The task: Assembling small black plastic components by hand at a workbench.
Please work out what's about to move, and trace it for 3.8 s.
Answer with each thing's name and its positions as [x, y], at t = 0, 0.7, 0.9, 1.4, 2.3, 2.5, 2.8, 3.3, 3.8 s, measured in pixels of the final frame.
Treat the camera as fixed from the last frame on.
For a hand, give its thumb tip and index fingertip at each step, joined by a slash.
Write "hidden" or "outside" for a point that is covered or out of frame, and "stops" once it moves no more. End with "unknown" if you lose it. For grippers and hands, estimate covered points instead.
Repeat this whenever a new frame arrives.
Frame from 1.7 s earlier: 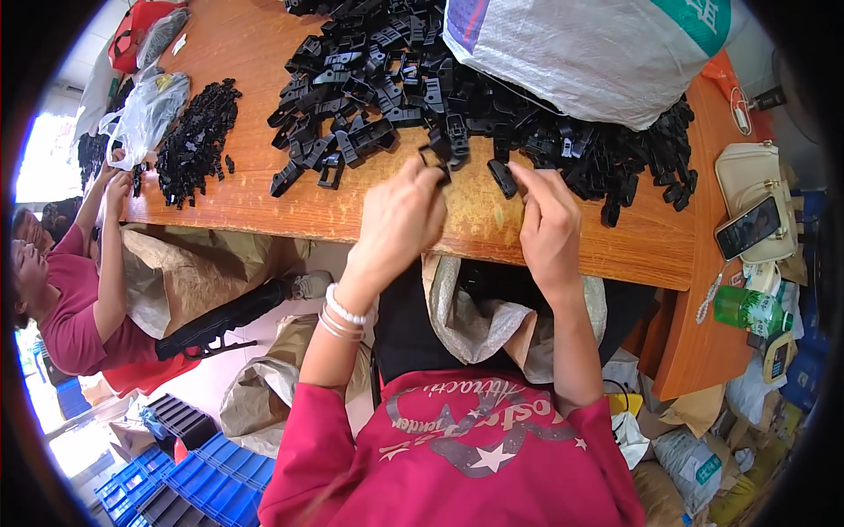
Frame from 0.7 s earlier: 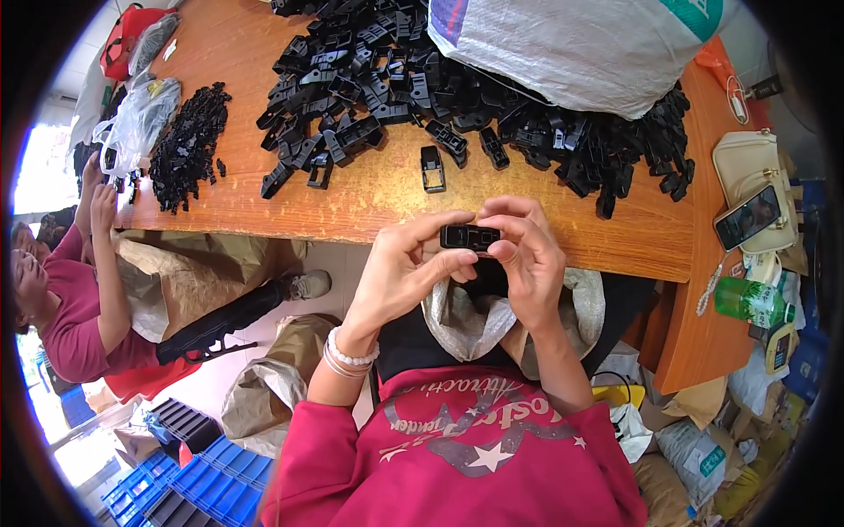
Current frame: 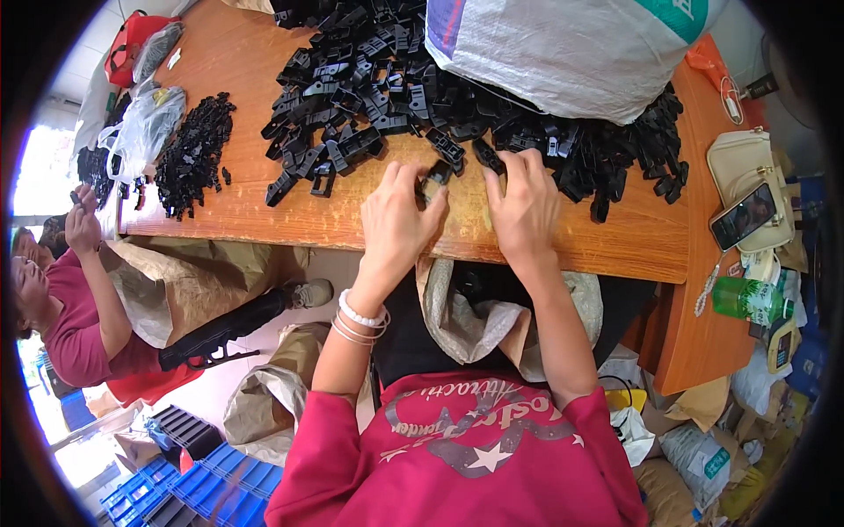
black plastic buckle frame: [433, 182] [453, 229] [442, 221] [450, 229] [459, 238] hidden hidden hidden hidden
black plastic buckle lever: [488, 157] [465, 206] [466, 227] [473, 232] [479, 238] hidden hidden hidden hidden
black plastic buckle frame: [361, 142] [361, 142] [361, 142] [361, 142] [361, 142] [361, 142] [362, 137] [417, 211] [446, 226]
black plastic buckle lever: hidden hidden hidden hidden hidden hidden hidden [479, 210] [471, 228]
left hand: [447, 192]/[418, 170] [464, 249]/[458, 211] [456, 234]/[451, 210] [450, 247]/[453, 215] [464, 253]/[467, 215] [389, 174]/[388, 160] [372, 150]/[363, 135] [451, 225]/[432, 179] [459, 243]/[453, 214]
right hand: [488, 174]/[504, 159] [478, 226]/[479, 195] [480, 241]/[478, 211] [481, 247]/[479, 220] [483, 251]/[482, 221] [494, 239]/[487, 221] [443, 162]/[455, 133] [489, 227]/[485, 201] [483, 243]/[486, 224]

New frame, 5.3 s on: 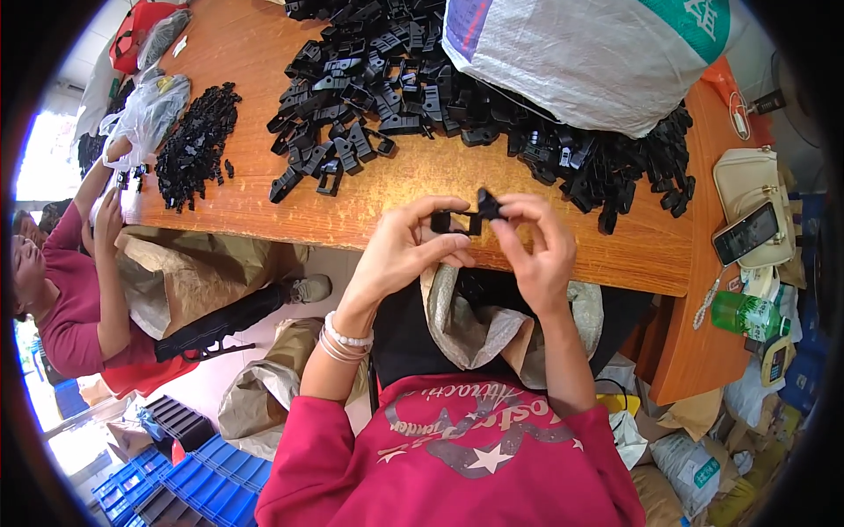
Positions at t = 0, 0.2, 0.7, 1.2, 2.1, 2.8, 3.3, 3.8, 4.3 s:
black plastic buckle lever: [489, 206] [476, 224] [485, 231] hidden hidden hidden hidden hidden hidden
black plastic buckle frame: hidden hidden hidden [381, 142] [429, 205] [442, 222] hidden hidden hidden
black plastic buckle lever: [480, 136] [480, 136] [480, 136] [475, 137] [463, 178] [464, 217] hidden hidden hidden
black plastic buckle frame: hidden hidden hidden hidden [423, 168] [423, 168] [420, 167] [428, 205] [422, 195]
black plastic buckle lever: hidden hidden hidden hidden hidden hidden hidden [485, 153] [474, 180]
left hand: [462, 236]/[464, 208] [466, 241]/[466, 223] [470, 252]/[477, 216] [420, 164]/[387, 168] [437, 220]/[430, 208] [449, 235]/[451, 206] [434, 173]/[415, 148] [408, 196]/[427, 184] [424, 194]/[395, 189]
right hand: [493, 225]/[504, 213] [486, 241]/[490, 227] [482, 243]/[487, 212] [473, 159]/[485, 129] [476, 190]/[474, 177] [462, 229]/[466, 203] [478, 139]/[479, 125] [502, 183]/[487, 156] [480, 169]/[475, 145]

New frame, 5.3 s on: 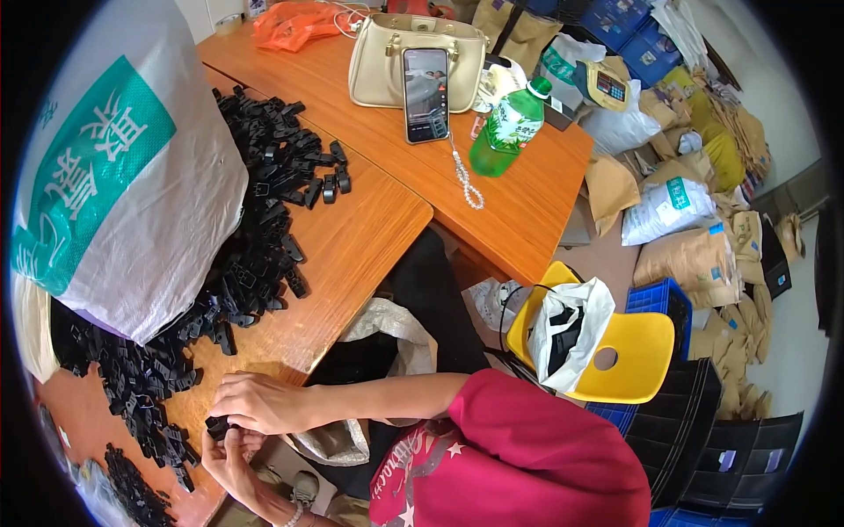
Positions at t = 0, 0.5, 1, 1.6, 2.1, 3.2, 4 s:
black plastic buckle frame: [215, 428] [246, 420] hidden hidden hidden hidden hidden
black plastic buckle lever: [222, 423] [254, 407] hidden hidden hidden hidden hidden
black plastic buckle frame: hidden hidden [200, 375] [232, 411] [257, 412] hidden hidden
black plastic buckle lever: hidden hidden [242, 319] [250, 341] [256, 406] hidden hidden
left hand: [227, 426]/[225, 419] [259, 426]/[237, 406] [208, 383]/[188, 376] [241, 416]/[222, 393] [271, 412]/[250, 392] [249, 429]/[229, 428] [218, 387]/[189, 379]
right hand: [235, 424]/[217, 410] [264, 410]/[238, 396] [255, 329]/[246, 316] [261, 338]/[246, 331] [253, 395]/[246, 387] [303, 412]/[284, 407] [318, 376]/[311, 371]

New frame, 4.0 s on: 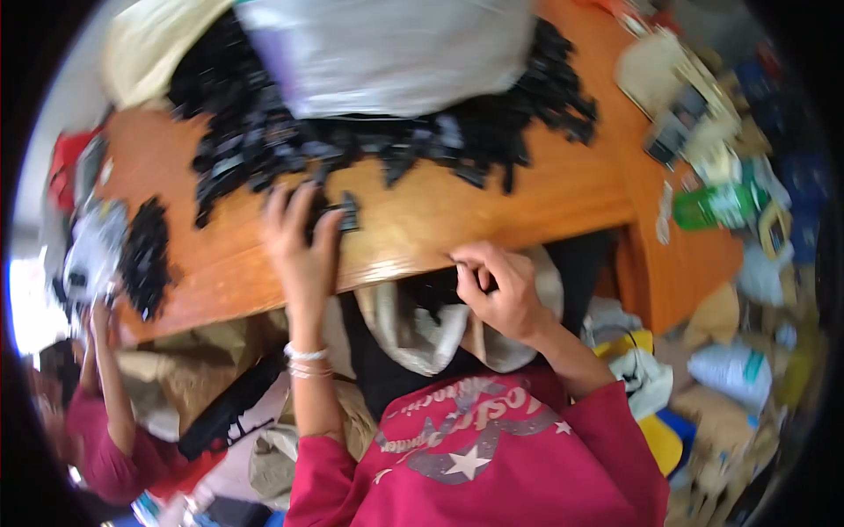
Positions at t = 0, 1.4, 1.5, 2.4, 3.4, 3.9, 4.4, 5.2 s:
black plastic buckle frame: hidden hidden hidden [331, 246] [413, 264] [419, 275] hidden hidden
black plastic buckle frame: hidden hidden hidden hidden [326, 248] [326, 248] [329, 244] [397, 276]
black plastic buckle lever: hidden hidden hidden [430, 219] [430, 219] [430, 219] [428, 219] [415, 254]
left hand: [334, 213]/[310, 187] [414, 228]/[396, 177] [424, 229]/[401, 170] [304, 183]/[293, 158] [427, 279]/[425, 241] [426, 293]/[406, 251] [347, 256]/[332, 254] [405, 291]/[395, 257]
right hand: [461, 270]/[464, 261] [447, 150]/[473, 105] [438, 149]/[463, 106] [491, 143]/[494, 125] [440, 270]/[434, 242] [437, 278]/[430, 247] [441, 237]/[442, 220] [421, 268]/[420, 242]

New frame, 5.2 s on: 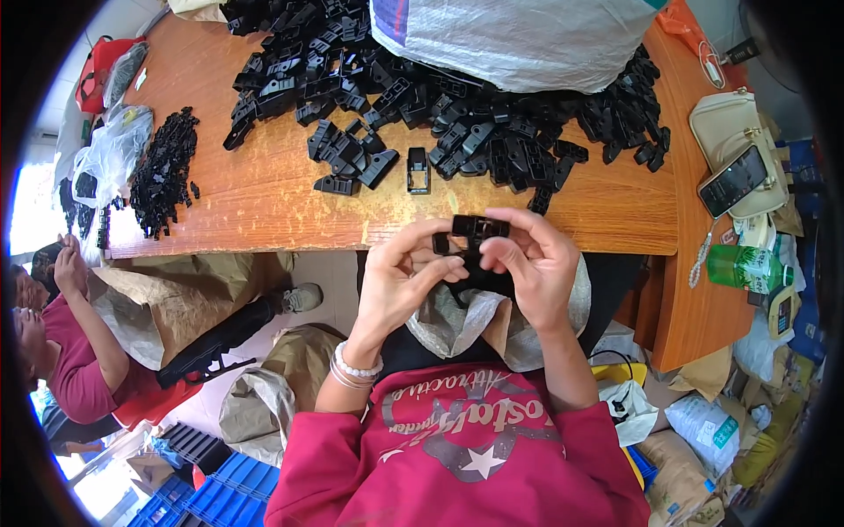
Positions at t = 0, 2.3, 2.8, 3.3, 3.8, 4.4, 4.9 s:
black plastic buckle frame: [418, 170] [471, 245] hidden hidden hidden hidden hidden
black plastic buckle frame: [378, 167] [378, 167] [392, 155] [458, 231] [477, 251] [475, 267] hidden
black plastic buckle lever: hidden [544, 184] [547, 186] [518, 213] [501, 249] [490, 266] hidden
black plastic buckle frame: [336, 184] [336, 184] [336, 184] [336, 184] [336, 184] [336, 184] [390, 208]
left hand: [451, 263]/[450, 226] [469, 259]/[472, 225] [379, 169]/[371, 161] [463, 244]/[462, 212] [488, 270]/[482, 240] [467, 272]/[464, 230] [374, 208]/[382, 197]
right hand: [479, 244]/[484, 217] [492, 254]/[487, 224] [570, 201]/[558, 175] [523, 223]/[521, 203] [507, 265]/[511, 250] [501, 279]/[497, 259] [565, 189]/[564, 170]

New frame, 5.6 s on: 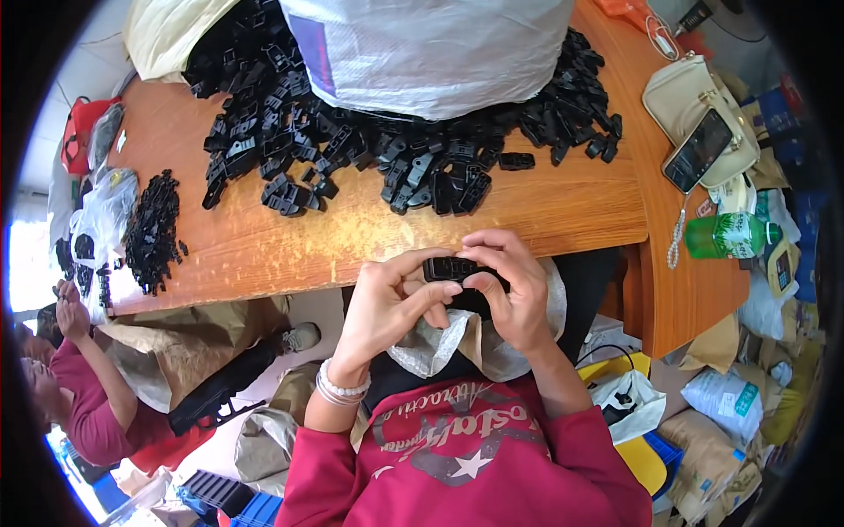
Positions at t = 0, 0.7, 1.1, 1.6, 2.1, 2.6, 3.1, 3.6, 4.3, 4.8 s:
black plastic buckle lever: [516, 161] [516, 161] [526, 174] [415, 234] [389, 254] [408, 259] [448, 269] hidden hidden hidden
black plastic buckle frame: hidden hidden [338, 198] [400, 253] [371, 256] [392, 268] [434, 276] hidden hidden hidden
black plastic buckle frame: hidden hidden hidden hidden [410, 219] [410, 219] [410, 219] [405, 240] [431, 259] [425, 276]
left hand: [453, 289]/[450, 258] [291, 210]/[290, 178] [331, 206]/[322, 192] [416, 272]/[404, 229] [366, 258]/[379, 246] [403, 280]/[394, 241] [443, 287]/[431, 260] [419, 256]/[406, 253] [445, 271]/[441, 247] [437, 290]/[431, 254]
right hand: [462, 278]/[465, 253] [529, 203]/[524, 190] [530, 188]/[538, 171] [427, 246]/[427, 220] [407, 260]/[404, 237] [415, 269]/[415, 238] [453, 277]/[451, 257] [484, 216]/[475, 179] [457, 268]/[453, 246] [452, 276]/[445, 253]

